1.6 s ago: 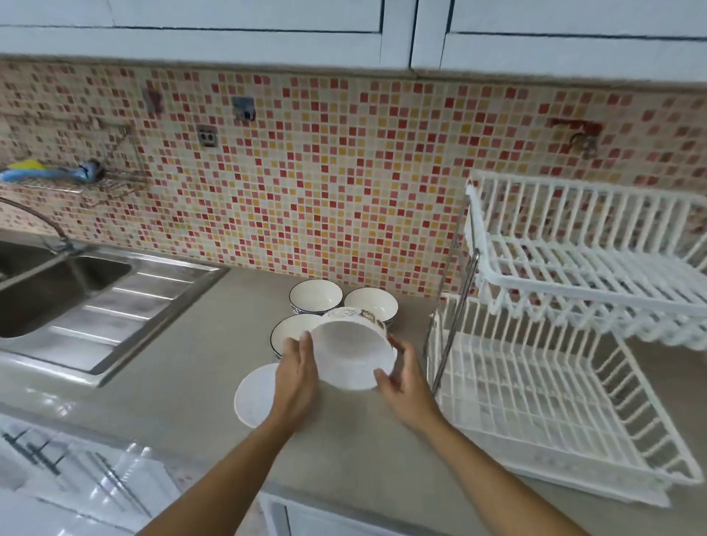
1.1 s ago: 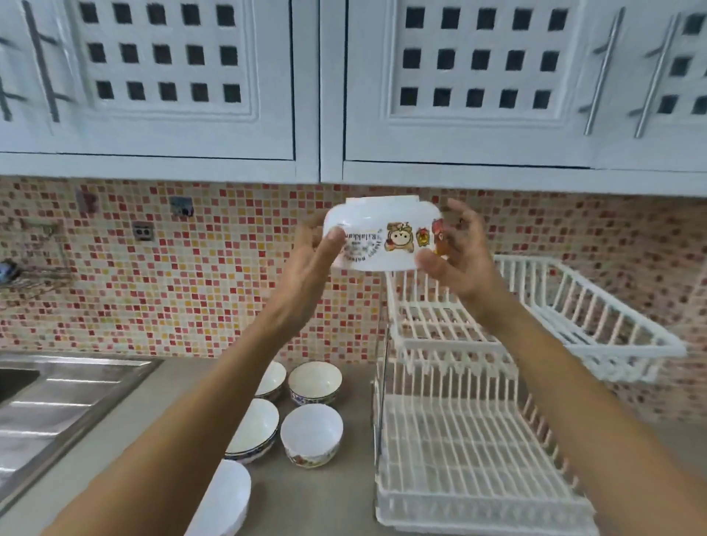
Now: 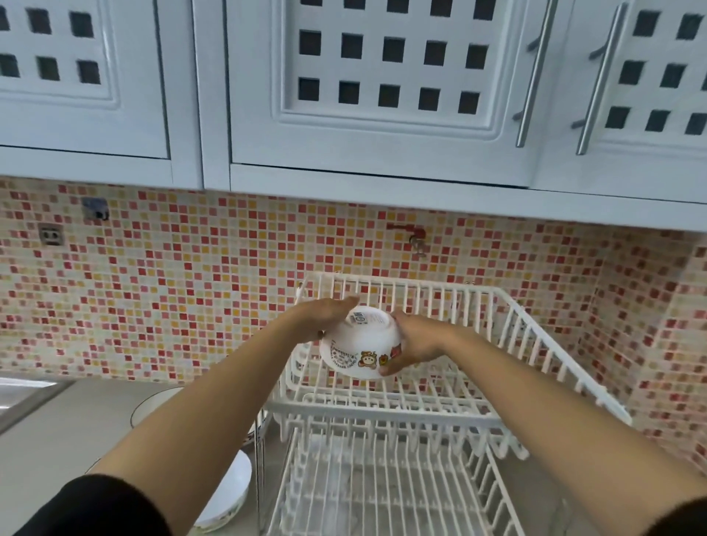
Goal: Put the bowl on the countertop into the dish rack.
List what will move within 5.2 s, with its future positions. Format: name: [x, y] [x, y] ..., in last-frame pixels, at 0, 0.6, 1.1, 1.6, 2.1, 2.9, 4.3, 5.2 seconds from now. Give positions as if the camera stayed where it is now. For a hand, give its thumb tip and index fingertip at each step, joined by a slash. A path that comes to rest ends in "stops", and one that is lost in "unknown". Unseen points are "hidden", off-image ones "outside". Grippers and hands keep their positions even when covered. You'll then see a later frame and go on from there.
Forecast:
white cartoon bowl: [361, 343] [354, 358] stops
white cartoon bowl: outside outside outside [4, 473] [214, 192] [368, 325] [353, 343] [353, 343]
white cartoon bowl: [224, 492] [224, 492] [224, 492] [224, 492] [224, 492] [224, 492] [209, 486] [187, 459]
left hand: [358, 296]/[348, 313] [107, 327]/[118, 336] outside outside [132, 162]/[170, 182] [363, 282]/[347, 310] [151, 488]/[149, 493] [131, 461]/[116, 449]
right hand: [380, 375]/[381, 319] [156, 318]/[176, 279] outside [65, 435]/[83, 423] [271, 227]/[311, 167] [385, 354]/[402, 288] [208, 488]/[238, 472] [201, 480]/[223, 447]

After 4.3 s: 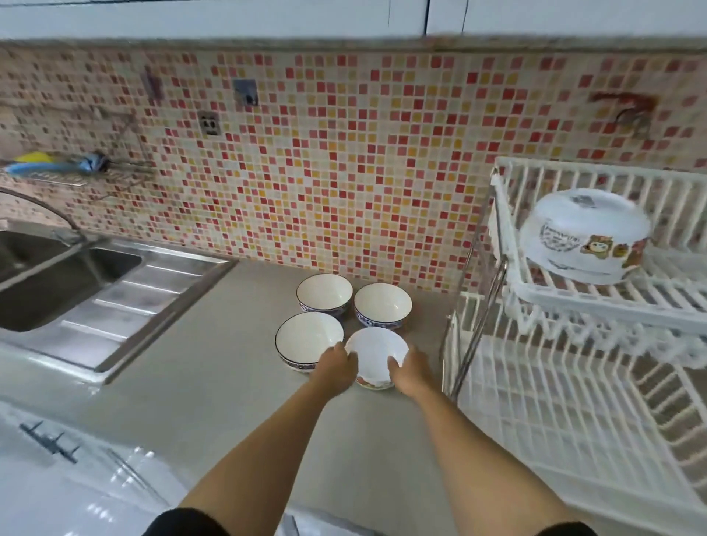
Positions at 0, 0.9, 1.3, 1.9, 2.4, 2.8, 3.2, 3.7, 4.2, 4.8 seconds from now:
white cartoon bowl: [376, 357] [366, 334] [352, 218] [688, 65] [606, 211] [605, 238] stops
left hand: [349, 351]/[342, 354] [344, 328]/[324, 317] [277, 188]/[297, 178] outside/[598, 73] [601, 150]/[593, 164] [607, 176]/[588, 190] [619, 175]/[578, 176] [418, 166]/[400, 156] [293, 325]/[286, 331] [293, 337]/[275, 338]
right hand: [387, 358]/[406, 351] [390, 352]/[403, 329] [413, 237]/[420, 229] outside [668, 259]/[682, 151] [660, 291]/[688, 173] [673, 289]/[677, 174] [496, 205]/[524, 120] [322, 341]/[344, 313] [336, 342]/[344, 344]

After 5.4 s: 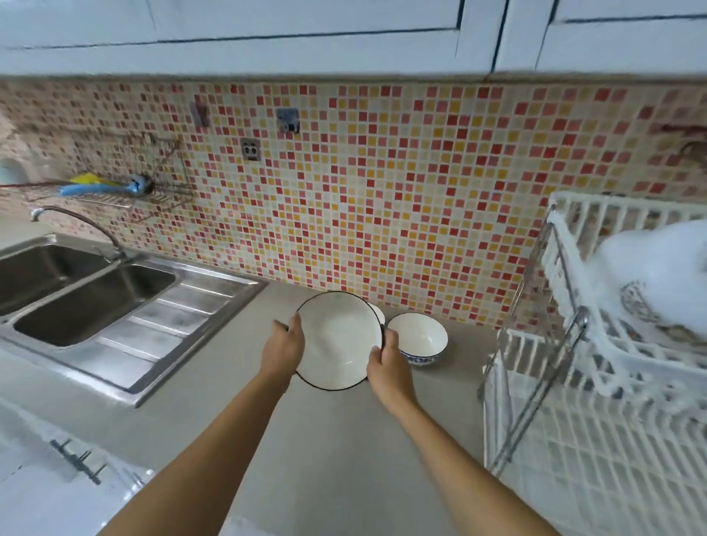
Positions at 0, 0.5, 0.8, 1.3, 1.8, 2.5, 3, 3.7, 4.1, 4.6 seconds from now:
blue geometric-band bowl: [336, 340] [483, 237] outside outside outside outside outside outside stops
left hand: [292, 311]/[286, 328] [369, 148]/[407, 166] outside outside outside outside outside [603, 221]/[566, 179] [352, 321]/[340, 313] [371, 348]/[364, 346]
right hand: [372, 346]/[374, 329] [636, 198]/[611, 201] unknown

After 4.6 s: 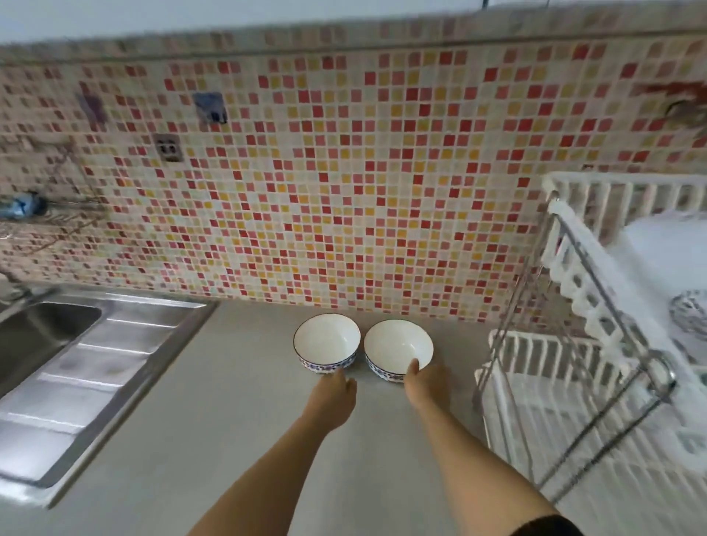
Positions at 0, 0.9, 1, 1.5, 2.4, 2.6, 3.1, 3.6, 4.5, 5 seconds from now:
blue floral bowl: [398, 350] [384, 366] [377, 351] [411, 400] hidden hidden outside outside outside outside
left hand: [350, 379]/[342, 376] [340, 374]/[337, 351] [332, 361]/[329, 337] [198, 305]/[319, 280] unknown
right hand: [417, 359]/[433, 362] [416, 388]/[422, 378] [415, 374]/[425, 355] unknown

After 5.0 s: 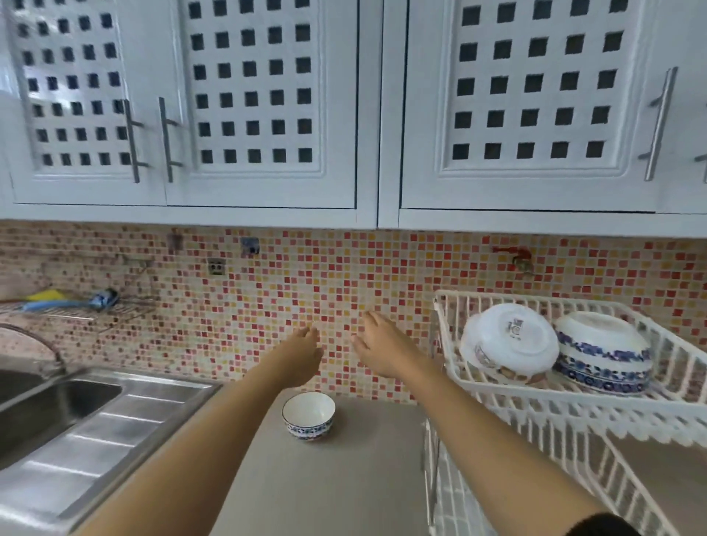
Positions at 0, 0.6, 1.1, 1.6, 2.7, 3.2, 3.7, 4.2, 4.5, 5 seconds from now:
blue floral bowl: [308, 416] [308, 416] [307, 407] [306, 410] [307, 319] [567, 281] [684, 311] [658, 345] [645, 350] [645, 352]
left hand: [322, 347]/[316, 326] [283, 396]/[277, 388] [286, 424]/[272, 404] [284, 426]/[276, 415] [256, 313]/[284, 309] [494, 260]/[494, 254] [636, 281]/[624, 286] [642, 330]/[604, 308] [616, 340]/[592, 317] [616, 343]/[588, 315]
right hand: [352, 333]/[363, 307] [324, 385]/[339, 372] [329, 409]/[339, 407] [326, 428]/[331, 414] [336, 319]/[351, 282] [611, 326]/[591, 258] [697, 366]/outside [668, 399]/[653, 299] [660, 403]/[646, 306] [660, 401]/[645, 307]

